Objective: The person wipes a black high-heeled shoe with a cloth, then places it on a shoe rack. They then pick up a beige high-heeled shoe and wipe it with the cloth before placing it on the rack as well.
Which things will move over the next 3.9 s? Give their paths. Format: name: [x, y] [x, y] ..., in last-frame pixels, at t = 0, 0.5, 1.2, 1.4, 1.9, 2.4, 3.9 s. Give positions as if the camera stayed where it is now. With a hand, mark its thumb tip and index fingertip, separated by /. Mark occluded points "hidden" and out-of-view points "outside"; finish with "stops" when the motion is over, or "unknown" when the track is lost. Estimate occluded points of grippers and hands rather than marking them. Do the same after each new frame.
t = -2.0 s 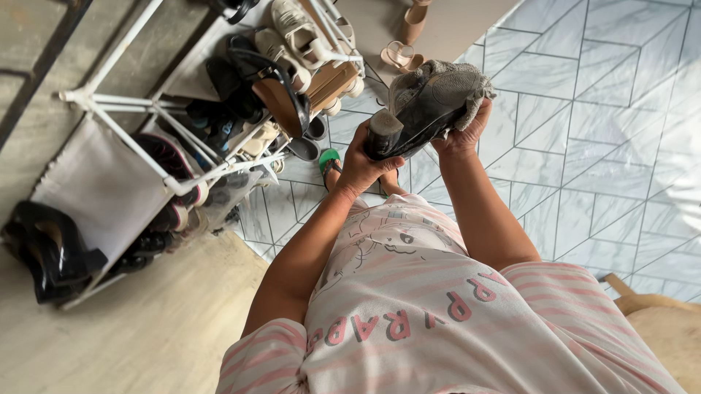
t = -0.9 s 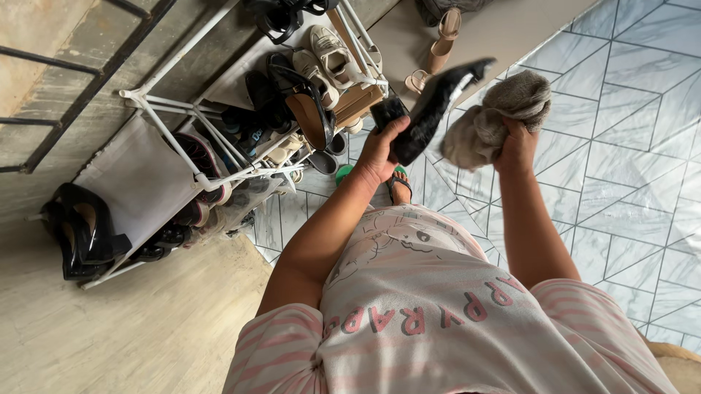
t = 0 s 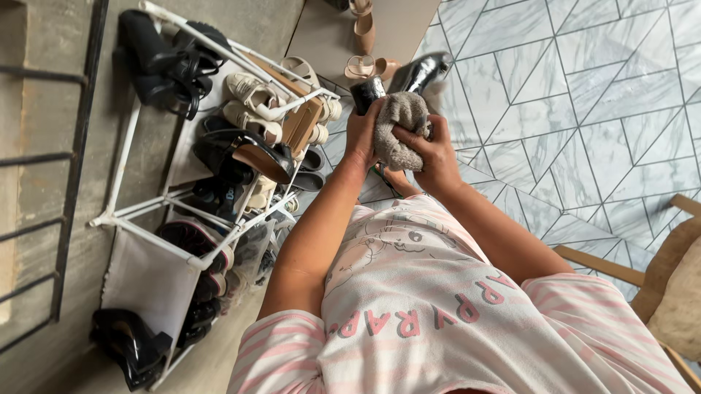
glossy black high-heeled shoe: [407, 83] [393, 100] [383, 89] [380, 87] [388, 117] [403, 102] [337, 43]
grey cloth: [401, 129] [489, 89] [462, 113] [454, 109] [392, 84] [418, 64] [406, 83]
left hand: [381, 98]/[385, 100] [371, 102]/[381, 106] [367, 99]/[367, 91] [370, 94]/[363, 86] [381, 89]/[385, 77] [392, 89]/[395, 101] [378, 72]/[370, 88]
right hand: [401, 146]/[406, 119] [490, 99]/[496, 75] [499, 86]/[493, 88] [471, 85]/[483, 81] [398, 119]/[391, 102] [434, 19]/[416, 32] [399, 74]/[402, 50]

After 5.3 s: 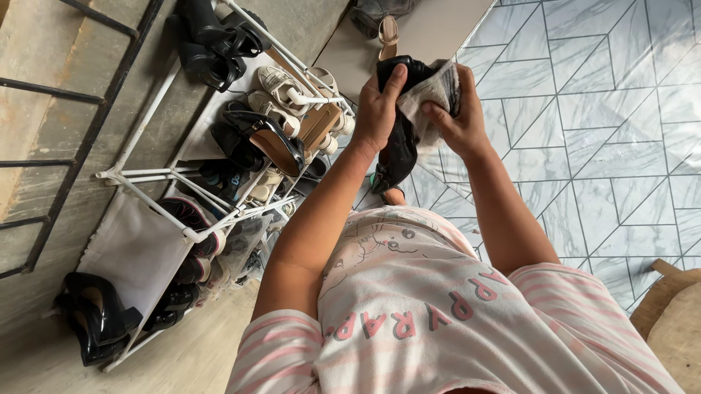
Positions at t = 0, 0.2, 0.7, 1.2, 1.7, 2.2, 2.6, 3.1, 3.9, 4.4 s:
glossy black high-heeled shoe: [401, 129] [401, 135] [405, 134] [417, 134] [421, 131] [426, 136] [399, 118] [384, 88] [385, 77] [413, 104]
grey cloth: [430, 98] [433, 97] [437, 89] [452, 80] [450, 76] [419, 86] [525, 59] [440, 104] [393, 120] [439, 56]
left hand: [399, 68]/[411, 74] [412, 76]/[418, 84] [406, 72]/[415, 76] [414, 82]/[417, 78] [412, 85]/[404, 92] [431, 139]/[412, 95] [371, 113]/[368, 107] [376, 97]/[370, 92] [379, 104]/[364, 82] [405, 120]/[395, 95]
right hand: [427, 107]/[443, 72] [431, 91]/[448, 73] [427, 99]/[441, 68] [458, 72]/[439, 65] [459, 75]/[450, 58] [426, 78]/[414, 75] [600, 30]/[572, 6] [430, 107]/[415, 90] [395, 119]/[395, 102] [439, 63]/[430, 63]

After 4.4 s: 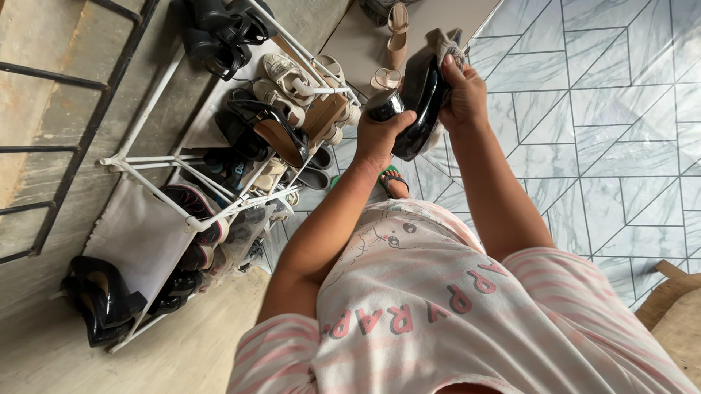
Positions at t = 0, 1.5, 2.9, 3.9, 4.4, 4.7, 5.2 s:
glossy black high-heeled shoe: [419, 101] [410, 109] [398, 85] [400, 81] [384, 94] [389, 78] [398, 105]
grey cloth: [448, 53] [437, 70] [408, 96] [420, 91] [435, 113] [396, 113] [429, 49]
left hand: [410, 116]/[401, 91] [399, 123]/[393, 102] [387, 93]/[387, 91] [404, 105]/[384, 91] [369, 104]/[374, 101] [370, 99]/[380, 98] [382, 111]/[385, 110]
right hand: [448, 60]/[438, 59] [431, 76]/[417, 76] [403, 108]/[403, 90] [423, 82]/[403, 91] [475, 67]/[454, 79] [420, 117]/[390, 113] [442, 70]/[444, 60]

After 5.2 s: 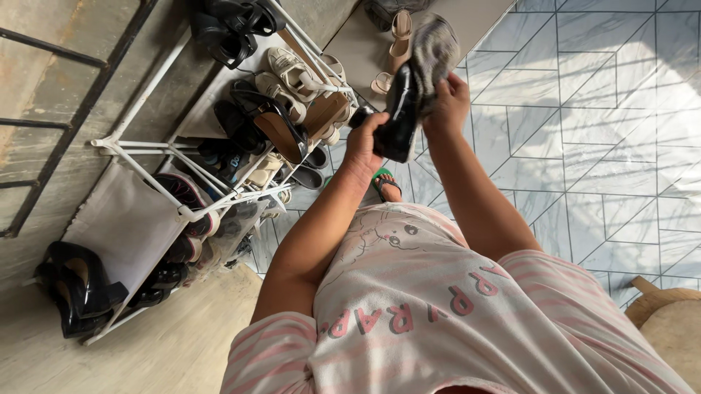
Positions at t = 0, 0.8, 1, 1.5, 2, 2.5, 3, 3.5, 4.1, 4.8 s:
glossy black high-heeled shoe: [400, 109] [381, 104] [384, 105] [392, 105] [394, 108] [396, 106] [399, 93] [398, 89] [403, 98] [408, 98]
grey cloth: [434, 57] [462, 111] [481, 94] [460, 107] [439, 116] [447, 132] [417, 134] [407, 142] [408, 153] [408, 149]
left hand: [384, 115]/[386, 113] [366, 109]/[372, 107] [367, 112]/[375, 109] [376, 113]/[380, 112] [378, 116]/[382, 112] [381, 114]/[385, 109] [392, 113]/[387, 100] [395, 113]/[386, 97] [392, 115]/[388, 102] [398, 119]/[389, 103]
right hand: [445, 79]/[447, 70] [474, 85]/[494, 73] [497, 94]/[492, 84] [472, 128]/[479, 111] [460, 110]/[462, 97] [476, 87]/[483, 80] [427, 136]/[421, 115] [409, 130]/[403, 115] [414, 123]/[406, 118] [420, 122]/[413, 114]

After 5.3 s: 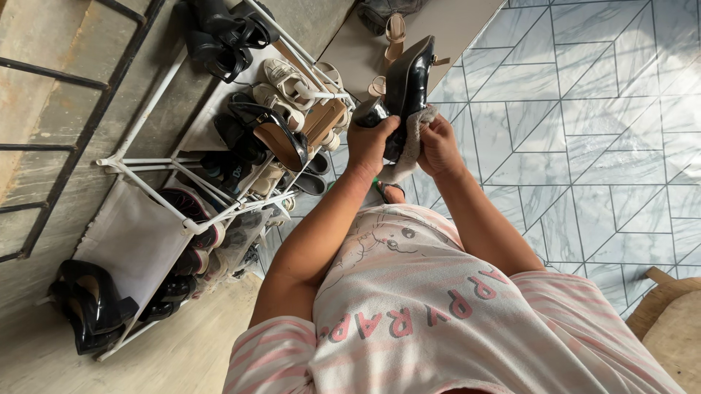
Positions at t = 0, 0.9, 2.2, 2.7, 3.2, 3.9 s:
glossy black high-heeled shoe: [405, 96] [407, 117] [408, 114] [412, 118] [411, 115] [398, 122]
grey cloth: [411, 142] [427, 132] [428, 111] [428, 117] [439, 123] [412, 137]
left hand: [397, 118]/[389, 102] [397, 140]/[388, 120] [404, 142]/[388, 122] [403, 141]/[394, 123] [394, 135]/[395, 119] [389, 132]/[386, 123]
right hand: [419, 118]/[413, 113] [421, 122]/[418, 118] [423, 101]/[416, 92] [423, 103]/[417, 95] [432, 107]/[409, 104] [405, 125]/[401, 113]

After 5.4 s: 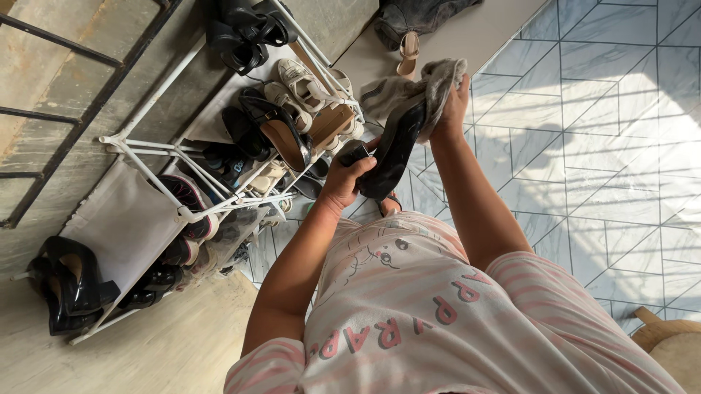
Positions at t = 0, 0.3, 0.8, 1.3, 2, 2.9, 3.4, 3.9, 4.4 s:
glossy black high-heeled shoe: [395, 147] [400, 136] [413, 129] [416, 126] [407, 111] [377, 78] [351, 80] [377, 89] [399, 117]
grey cloth: [427, 90] [443, 88] [451, 85] [481, 80] [468, 90] [387, 172] [435, 134] [444, 99] [424, 113]
left hand: [373, 162]/[380, 142] [367, 137]/[366, 141] [382, 147]/[371, 146] [377, 149]/[397, 154] [375, 153]/[373, 115] [345, 123]/[334, 94] [344, 115]/[357, 106] [356, 121]/[373, 119] [395, 147]/[395, 130]
right hand: [443, 74]/[446, 67] [458, 74]/[449, 70] [469, 77]/[463, 73] [487, 69]/[464, 60] [488, 68]/[471, 59] [389, 146]/[390, 155] [405, 171]/[402, 138] [485, 92]/[449, 78] [412, 125]/[400, 127]

